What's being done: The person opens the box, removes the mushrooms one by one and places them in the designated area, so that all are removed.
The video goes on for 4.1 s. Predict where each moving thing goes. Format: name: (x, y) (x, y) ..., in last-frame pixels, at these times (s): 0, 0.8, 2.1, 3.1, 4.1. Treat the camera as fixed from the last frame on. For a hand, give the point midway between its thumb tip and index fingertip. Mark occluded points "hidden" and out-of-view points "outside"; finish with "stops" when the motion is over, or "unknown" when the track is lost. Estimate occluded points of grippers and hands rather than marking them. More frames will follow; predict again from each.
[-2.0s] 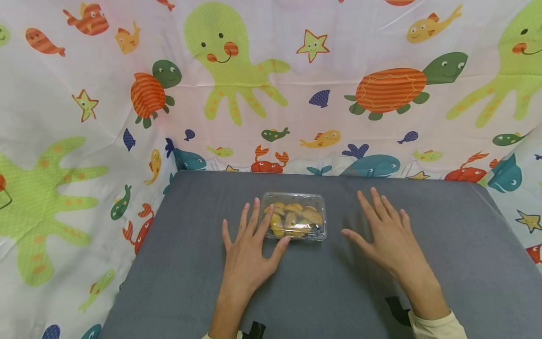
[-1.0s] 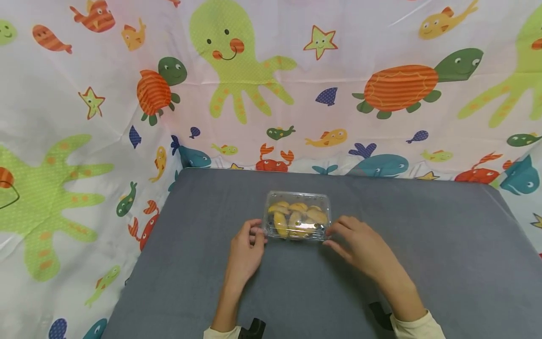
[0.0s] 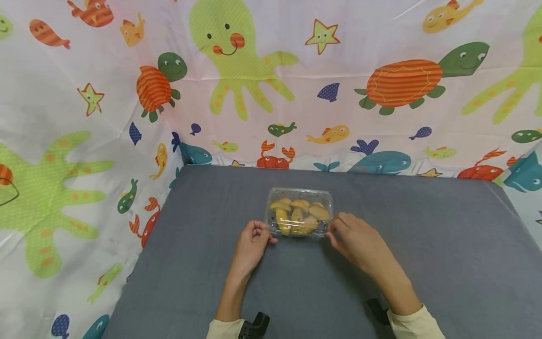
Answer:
right hand: (331, 232) (336, 226) (341, 182) (338, 174) (333, 179)

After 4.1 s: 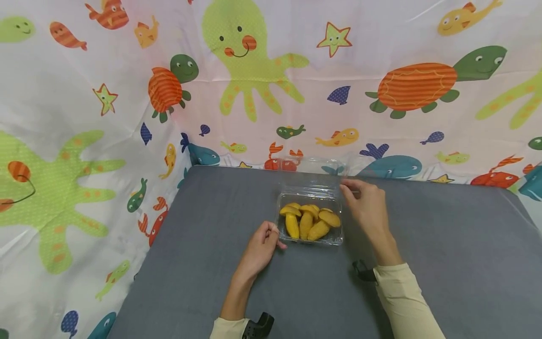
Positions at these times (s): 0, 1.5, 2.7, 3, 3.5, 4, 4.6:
right hand: (342, 183) (341, 187) (340, 190) (339, 192) (341, 190) (341, 187) (332, 214)

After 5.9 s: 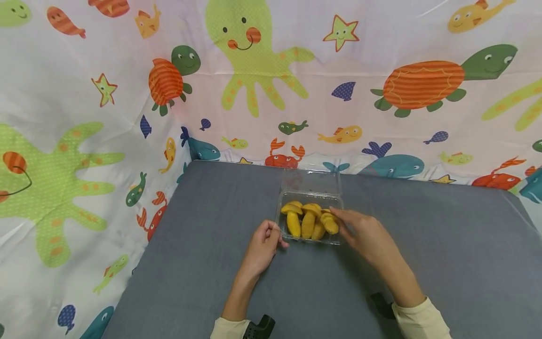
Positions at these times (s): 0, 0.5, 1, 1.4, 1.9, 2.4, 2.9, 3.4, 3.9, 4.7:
small yellow mushroom: (329, 223) (338, 218) (349, 211) (357, 204) (362, 196) (357, 195) (354, 194) (354, 198) stops
right hand: (335, 216) (344, 210) (356, 203) (364, 198) (369, 189) (363, 187) (357, 187) (355, 189) stops

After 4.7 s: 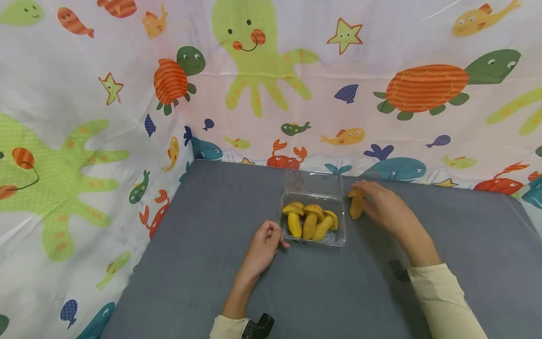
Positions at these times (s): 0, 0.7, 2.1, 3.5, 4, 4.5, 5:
ochre yellow mushroom: (311, 220) (311, 220) (312, 219) (387, 203) (394, 207) (384, 206) (386, 206)
right hand: (359, 195) (333, 202) (316, 211) (396, 190) (398, 194) (388, 194) (389, 193)

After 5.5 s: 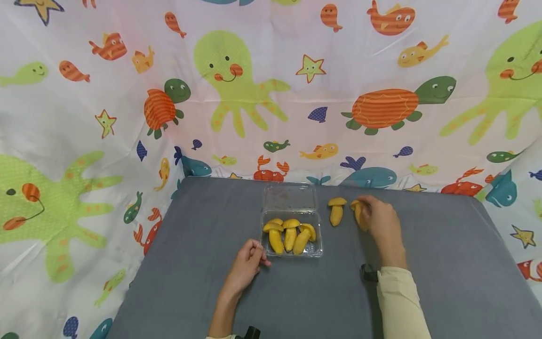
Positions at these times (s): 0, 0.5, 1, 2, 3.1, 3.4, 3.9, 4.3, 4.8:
bright yellow mushroom: (275, 238) (275, 238) (275, 238) (275, 238) (283, 238) (293, 232) (321, 223) (358, 214) (385, 212)
right hand: (363, 201) (359, 200) (309, 216) (278, 228) (286, 225) (297, 220) (324, 210) (362, 200) (391, 199)

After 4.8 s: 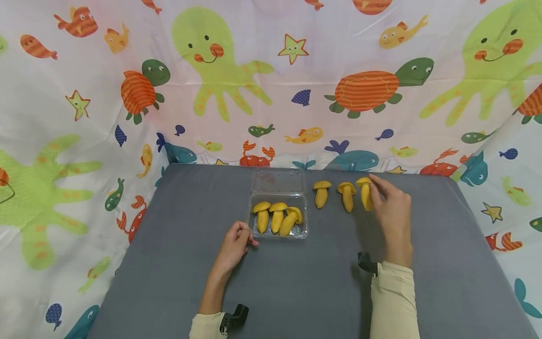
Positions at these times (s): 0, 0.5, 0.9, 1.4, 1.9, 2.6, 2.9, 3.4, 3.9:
right hand: (372, 180) (374, 183) (376, 185) (373, 186) (372, 185) (368, 184) (348, 186) (314, 197) (295, 207)

